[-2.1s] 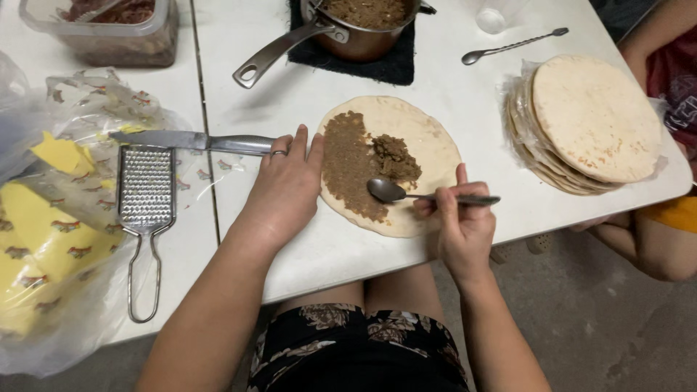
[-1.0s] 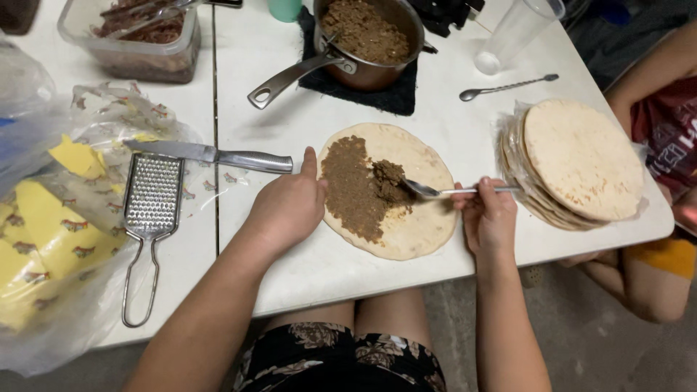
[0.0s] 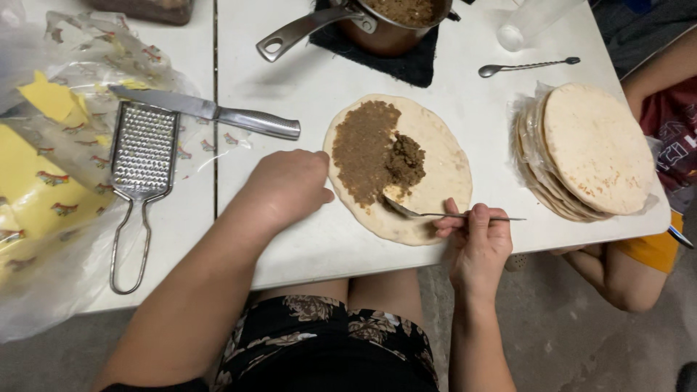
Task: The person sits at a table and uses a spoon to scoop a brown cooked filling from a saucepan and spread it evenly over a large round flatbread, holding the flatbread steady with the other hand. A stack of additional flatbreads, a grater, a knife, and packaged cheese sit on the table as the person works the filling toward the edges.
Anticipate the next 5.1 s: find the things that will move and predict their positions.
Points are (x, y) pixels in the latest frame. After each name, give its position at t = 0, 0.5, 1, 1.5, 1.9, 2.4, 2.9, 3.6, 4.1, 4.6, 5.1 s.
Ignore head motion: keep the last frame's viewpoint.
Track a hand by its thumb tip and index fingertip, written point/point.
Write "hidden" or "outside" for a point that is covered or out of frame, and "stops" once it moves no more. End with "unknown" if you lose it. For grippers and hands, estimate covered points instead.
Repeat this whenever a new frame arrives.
metal spoon: (441, 215) (464, 222) (437, 205) (432, 201) (442, 200) (455, 197) (454, 202) (447, 201) (433, 188) (440, 176) (455, 173)
left hand: (324, 198)/(313, 180) (357, 194)/(341, 187) (347, 184)/(334, 176) (348, 181)/(332, 176) (347, 179)/(330, 174) (346, 178)/(331, 172) (346, 177)/(330, 172) (346, 175)/(330, 168) (353, 170)/(346, 127) (352, 165)/(346, 122) (352, 160)/(347, 119)
right hand: (480, 205)/(475, 214) (489, 213)/(489, 218) (461, 200)/(462, 205) (453, 198)/(457, 201) (462, 197)/(466, 200) (483, 190)/(479, 197) (481, 195)/(481, 200) (467, 198)/(471, 202) (455, 185)/(456, 189) (459, 173)/(464, 176) (475, 167)/(480, 173)

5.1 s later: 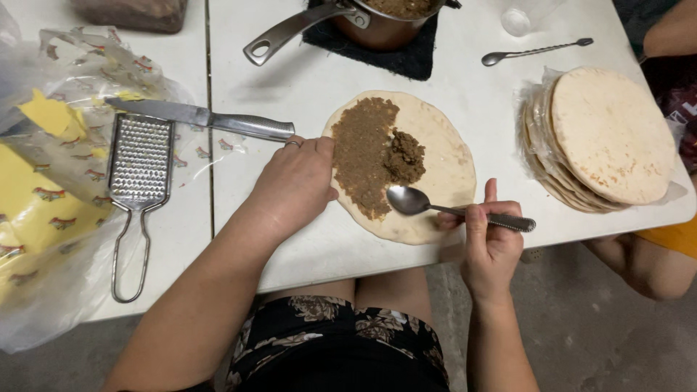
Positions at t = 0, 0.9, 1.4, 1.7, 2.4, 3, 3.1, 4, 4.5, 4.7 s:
metal spoon: (449, 210) (444, 210) (452, 210) (427, 204) (458, 211) (476, 192) (471, 196) (449, 209) (452, 205) (454, 206)
left hand: (332, 195)/(326, 150) (334, 192)/(327, 153) (334, 185)/(331, 150) (335, 183)/(329, 152) (335, 181)/(330, 152) (338, 180)/(335, 151) (337, 180)/(335, 149) (339, 179)/(335, 149) stops
right hand: (472, 205)/(478, 210) (464, 206)/(469, 211) (469, 204)/(476, 209) (441, 204)/(445, 207) (484, 202)/(486, 210) (511, 184)/(509, 193) (501, 189)/(499, 195) (480, 202)/(478, 208) (477, 198)/(479, 204) (480, 198)/(485, 203)

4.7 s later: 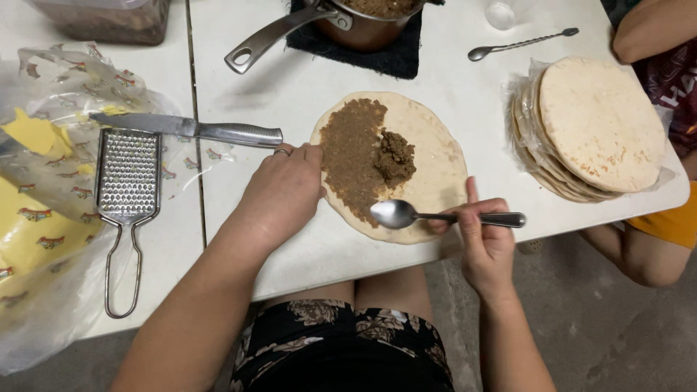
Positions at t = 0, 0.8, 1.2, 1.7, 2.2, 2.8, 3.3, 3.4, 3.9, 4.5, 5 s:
metal spoon: (438, 217) (446, 216) (452, 227) (423, 215) (431, 205) (478, 178) (477, 198) (483, 196) (460, 198) (443, 209) (441, 229)
left hand: (318, 191)/(313, 161) (325, 194)/(323, 154) (323, 200)/(319, 166) (323, 192)/(319, 159) (324, 190)/(318, 155) (326, 193)/(321, 148) (317, 152)/(323, 96) (315, 152)/(319, 91) (333, 211)/(317, 129) (331, 213)/(315, 133) (329, 213)/(313, 135)
right hand: (463, 208)/(468, 212) (471, 213)/(470, 217) (476, 220)/(479, 225) (446, 206)/(451, 211) (455, 196)/(458, 201) (516, 165)/(509, 172) (520, 187)/(507, 195) (526, 187)/(512, 194) (498, 183)/(493, 192) (475, 192)/(467, 203) (464, 220)/(467, 224)

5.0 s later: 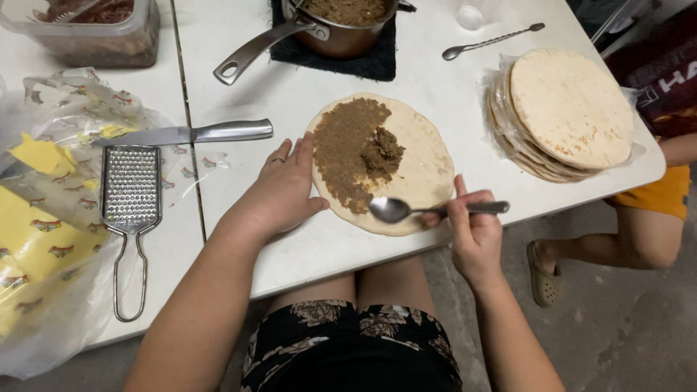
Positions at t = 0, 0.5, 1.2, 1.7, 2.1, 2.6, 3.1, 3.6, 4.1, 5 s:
metal spoon: (431, 210) (415, 209) (431, 214) (412, 214) (419, 196) (411, 208) (408, 207) (416, 217) (426, 218) (430, 217)
right hand: (452, 199)/(456, 204) (440, 204)/(441, 208) (452, 213)/(453, 215) (437, 210)/(439, 212) (445, 184)/(440, 191) (435, 197)/(437, 203) (429, 198)/(432, 204) (438, 210)/(442, 214) (450, 205)/(446, 212) (456, 206)/(455, 214)

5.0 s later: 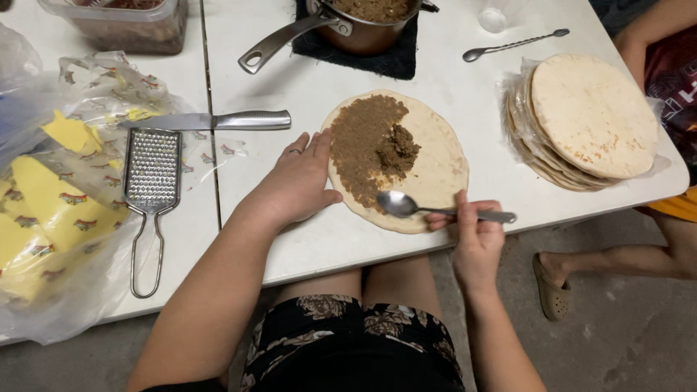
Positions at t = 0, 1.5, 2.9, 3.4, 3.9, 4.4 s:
metal spoon: (438, 210) (449, 177) (468, 159) (468, 175) (442, 178) (441, 203)
left hand: (337, 199)/(324, 130) (341, 191)/(327, 124) (330, 176)/(322, 120) (321, 148)/(320, 94) (338, 202)/(316, 136) (339, 206)/(315, 142)
right hand: (464, 199)/(463, 208) (468, 168)/(470, 173) (501, 149)/(493, 155) (513, 163)/(505, 172) (477, 164)/(469, 172) (468, 188)/(463, 197)

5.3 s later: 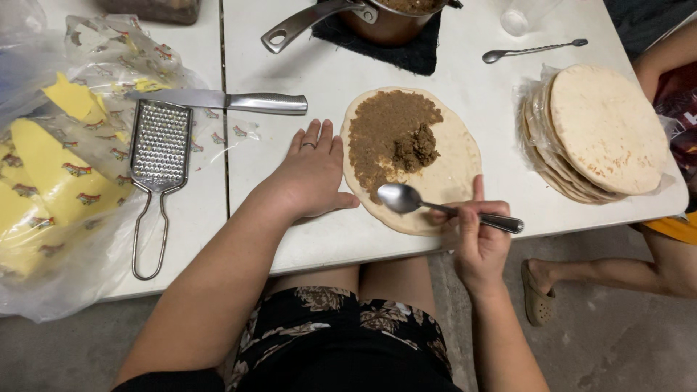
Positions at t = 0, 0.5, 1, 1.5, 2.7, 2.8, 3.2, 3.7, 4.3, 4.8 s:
metal spoon: (440, 207) (433, 209) (431, 206) (439, 195) (435, 182) (440, 184) (437, 179) (442, 189) (433, 182) (441, 177)
right hand: (464, 206)/(469, 209) (455, 206)/(460, 208) (453, 201)/(458, 205) (461, 190)/(464, 195) (461, 175)/(464, 182) (462, 177)/(464, 183) (455, 177)/(459, 181) (467, 186)/(465, 190) (458, 175)/(460, 182) (459, 175)/(462, 180)

